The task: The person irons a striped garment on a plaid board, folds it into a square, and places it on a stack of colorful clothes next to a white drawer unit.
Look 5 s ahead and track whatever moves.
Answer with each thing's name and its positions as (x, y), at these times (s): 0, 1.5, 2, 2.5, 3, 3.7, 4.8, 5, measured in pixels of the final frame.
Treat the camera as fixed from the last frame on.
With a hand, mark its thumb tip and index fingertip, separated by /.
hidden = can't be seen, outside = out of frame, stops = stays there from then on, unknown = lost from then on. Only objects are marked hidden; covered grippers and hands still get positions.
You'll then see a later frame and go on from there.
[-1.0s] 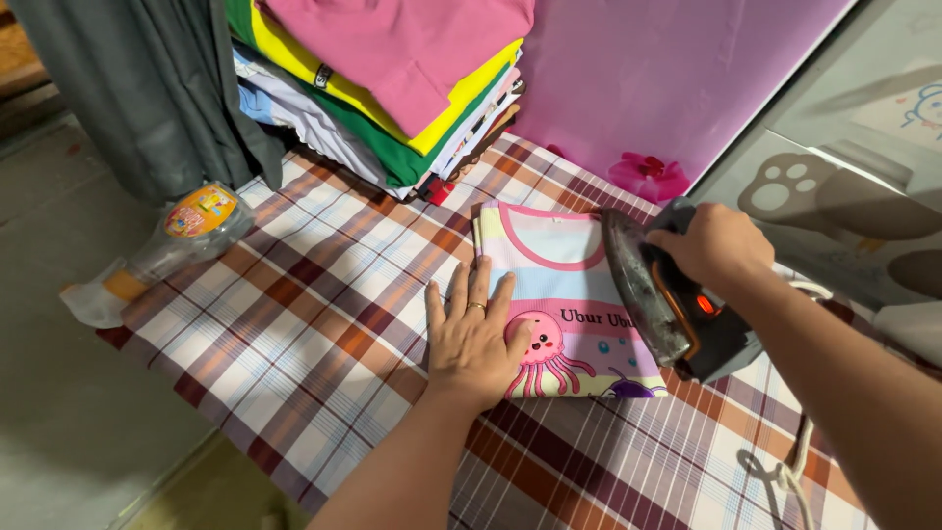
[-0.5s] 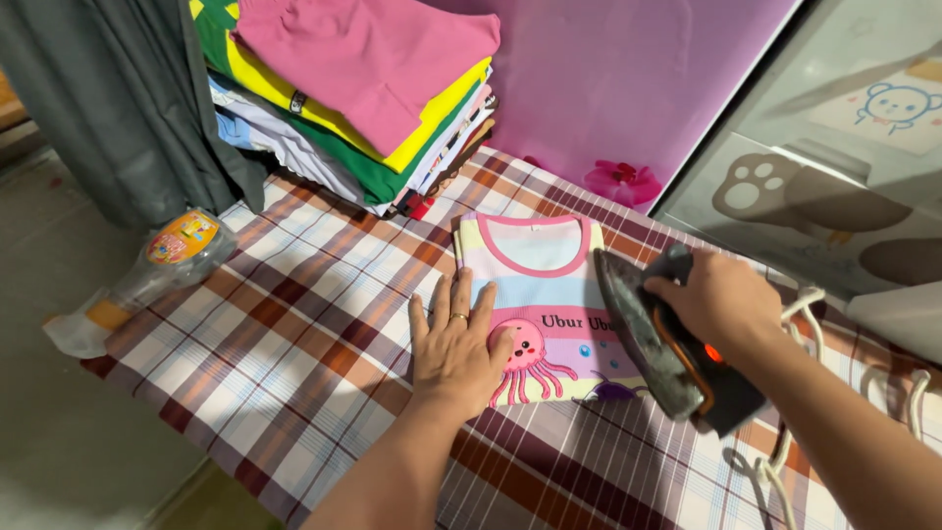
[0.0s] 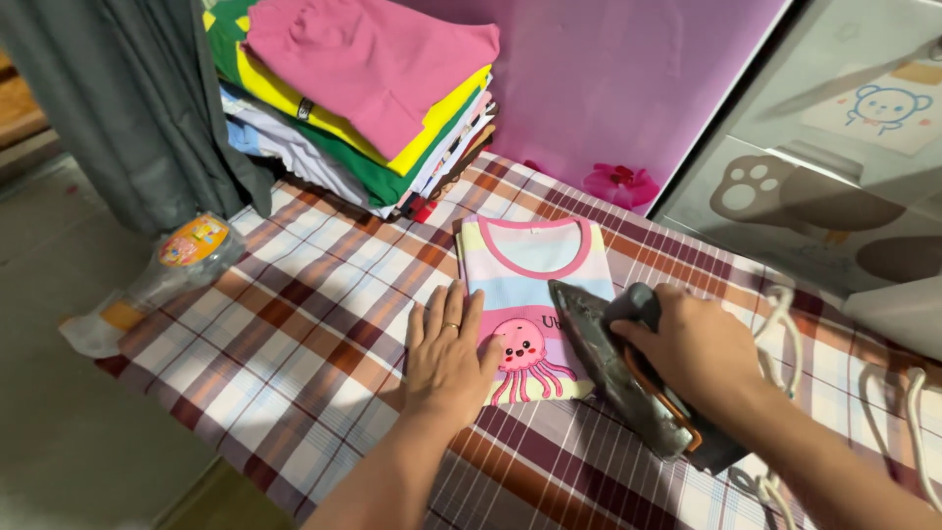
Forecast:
dark clothes iron: (648, 375) (573, 352) (548, 363) (564, 279) (586, 255) (652, 279) (783, 234) (785, 249)
left hand: (499, 339)/(471, 289) (395, 333)/(359, 295) (395, 330)/(358, 295) (493, 302)/(458, 250) (498, 302)/(484, 250) (498, 302)/(483, 250) (555, 339)/(524, 281) (546, 342)/(515, 287)
right hand: (624, 324)/(659, 319) (542, 314)/(577, 297) (537, 336)/(564, 313) (539, 249)/(571, 229) (565, 226)/(600, 207) (625, 235)/(666, 236) (802, 221)/(808, 217) (771, 285)/(789, 263)

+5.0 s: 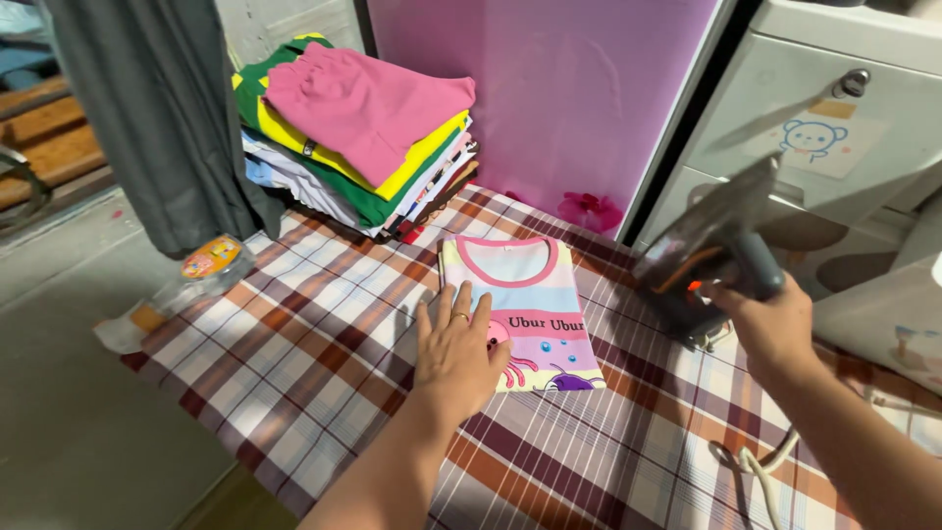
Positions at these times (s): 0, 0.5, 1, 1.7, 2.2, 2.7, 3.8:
folded striped jellyfish shirt: (520, 312) (520, 312) (520, 312) (515, 326) (507, 357) (525, 284) (392, 113)
left hand: (507, 342)/(481, 295) (506, 372)/(480, 323) (469, 372)/(451, 346) (509, 400)/(509, 398) (418, 321)/(481, 316) (400, 242)/(464, 220) (356, 113)/(352, 106)
right hand: (709, 289)/(725, 270) (713, 306)/(732, 302) (729, 327)/(792, 325) (553, 422)/(541, 347) (588, 419)/(541, 369) (633, 319)/(617, 324) (443, 129)/(458, 74)

